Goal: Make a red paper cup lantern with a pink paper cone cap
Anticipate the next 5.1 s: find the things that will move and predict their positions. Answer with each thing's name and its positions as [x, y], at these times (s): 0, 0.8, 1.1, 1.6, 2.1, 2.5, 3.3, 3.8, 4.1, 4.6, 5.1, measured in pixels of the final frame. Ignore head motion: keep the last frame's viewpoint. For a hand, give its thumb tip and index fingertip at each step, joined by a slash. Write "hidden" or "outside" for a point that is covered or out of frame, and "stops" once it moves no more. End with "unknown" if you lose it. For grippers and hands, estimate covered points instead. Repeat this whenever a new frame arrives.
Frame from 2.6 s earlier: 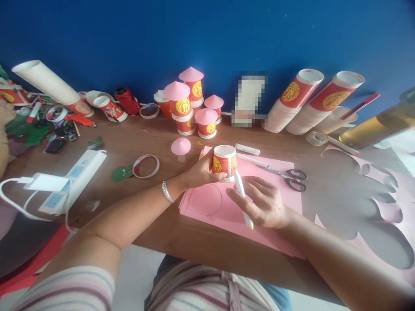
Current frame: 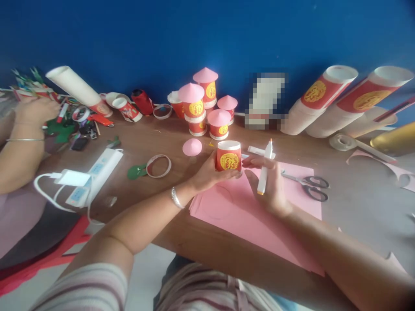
red paper cup with gold emblem: [228, 158] [230, 159] [233, 164] [239, 172] [237, 176] stops
white marker with orange end: [265, 168] [259, 162] [261, 165] [281, 179] [302, 169] [281, 168] [282, 171] [279, 169] [262, 163] [267, 172] [267, 172]
orange marker cap: hidden hidden hidden [217, 161] [222, 152] [213, 155] [236, 151] [240, 155] [237, 154] [243, 160] [243, 160]
left hand: [243, 172]/[238, 156] [239, 175]/[244, 154] [244, 184]/[245, 160] [243, 194]/[245, 160] [230, 157]/[231, 149] [211, 158]/[212, 160] [238, 154]/[238, 152] [242, 156]/[241, 156] [238, 160]/[238, 160] [238, 157]/[236, 159] [235, 153]/[233, 155]
right hand: [245, 172]/[250, 164] [245, 167]/[246, 160] [249, 163]/[248, 158] [264, 167]/[260, 158] [281, 154]/[283, 152] [267, 161]/[267, 160] [267, 161]/[265, 161] [263, 161]/[261, 162] [263, 170]/[254, 164] [272, 153]/[269, 154] [269, 157]/[267, 158]

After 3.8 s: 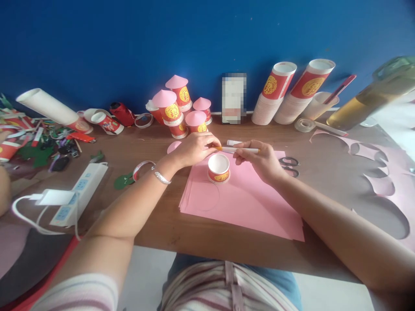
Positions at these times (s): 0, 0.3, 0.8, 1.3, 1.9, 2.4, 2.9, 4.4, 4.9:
white marker with green end: [234, 153] [234, 153] [234, 153] [237, 151] [243, 140] [260, 148] hidden hidden [233, 186]
green marker cap: hidden hidden [225, 150] [225, 150] [219, 140] [215, 147] [202, 150] [202, 155] [202, 155]
left hand: [220, 149]/[219, 149] [218, 154]/[219, 155] [218, 151]/[218, 153] [215, 148]/[214, 150] [221, 142]/[223, 136] [217, 152]/[212, 149] [203, 153]/[203, 153] [235, 173]/[235, 160] [232, 174]/[223, 155]
right hand: [236, 150]/[237, 152] [241, 159]/[234, 155] [248, 144]/[247, 144] [246, 147]/[245, 149] [242, 141]/[237, 139] [242, 145]/[237, 144] [280, 125]/[270, 127] [256, 156]/[250, 159] [240, 183]/[238, 184]

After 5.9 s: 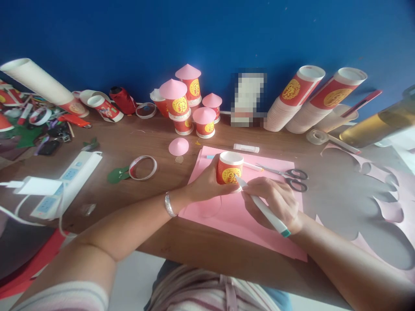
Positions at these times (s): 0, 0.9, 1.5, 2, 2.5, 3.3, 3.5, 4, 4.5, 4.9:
white marker with green end: [265, 208] [265, 206] [263, 208] [262, 205] [262, 207] [261, 211] [259, 209] stops
right hand: [247, 189]/[245, 193] [249, 189]/[244, 190] [248, 190]/[240, 190] [248, 187]/[242, 188] [250, 188]/[242, 191] [246, 192]/[241, 196] [246, 190]/[240, 194] [242, 191]/[237, 191] [243, 194]/[236, 196] [244, 192]/[240, 196]

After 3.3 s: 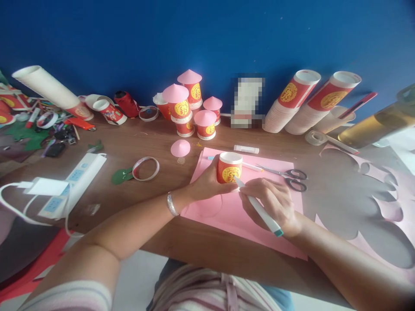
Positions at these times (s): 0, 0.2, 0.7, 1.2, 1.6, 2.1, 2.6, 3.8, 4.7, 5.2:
white marker with green end: [260, 209] [259, 207] [256, 205] [254, 208] [256, 207] [259, 208] [264, 207] [261, 208] [251, 191] [250, 191]
left hand: [242, 186]/[232, 164] [243, 186]/[233, 164] [243, 189]/[234, 162] [243, 191]/[233, 163] [243, 187]/[232, 163] [242, 185]/[231, 163] [242, 184]/[232, 162] [242, 186]/[231, 163] [241, 184]/[235, 165] [235, 176]/[234, 159]
right hand: [246, 191]/[241, 195] [246, 189]/[240, 193] [243, 190]/[237, 190] [243, 193]/[236, 195] [244, 191]/[240, 195] [248, 191]/[242, 195] [250, 189]/[245, 194] [248, 192]/[240, 193] [244, 187]/[237, 183] [248, 187]/[237, 183]

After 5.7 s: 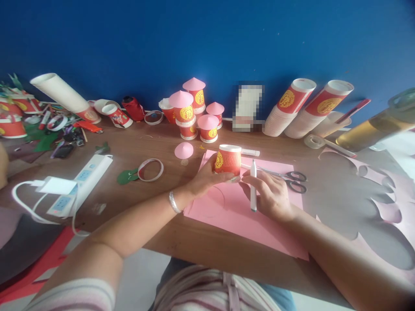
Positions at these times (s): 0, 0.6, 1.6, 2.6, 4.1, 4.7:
white marker with green end: [254, 185] [253, 185] [262, 205] [258, 201] stops
left hand: [238, 175]/[236, 162] [239, 177]/[238, 165] [241, 182]/[235, 164] [244, 183]/[236, 164] stops
right hand: [245, 183]/[242, 181] [245, 183]/[241, 177] [247, 188]/[245, 189] [246, 186]/[240, 182] [246, 189]/[243, 190] [246, 188]/[240, 187]

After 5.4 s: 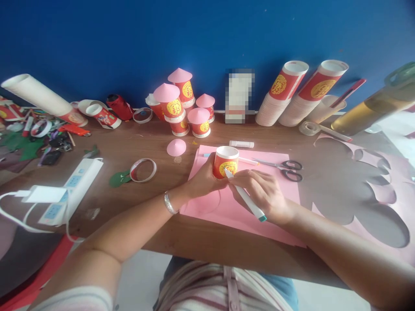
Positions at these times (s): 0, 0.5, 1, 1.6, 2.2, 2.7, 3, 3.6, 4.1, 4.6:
white marker with green end: [247, 197] [249, 198] [250, 198] [253, 200] [250, 199] [257, 197] [256, 183] [251, 182] [251, 175] [249, 178]
left hand: [238, 182]/[228, 159] [235, 175]/[226, 159] [234, 176]/[226, 158] [233, 177]/[226, 159] [233, 178]/[226, 159] [233, 177]/[230, 159] [229, 176]/[233, 161] [227, 176]/[235, 156] [235, 180]/[238, 160] [234, 176]/[234, 160]
right hand: [236, 185]/[228, 184] [238, 185]/[230, 183] [240, 185]/[230, 183] [240, 185]/[233, 185] [239, 186]/[230, 184] [242, 184]/[234, 180] [242, 178]/[239, 170] [244, 175]/[237, 171] [244, 170]/[239, 164] [238, 177]/[236, 167]

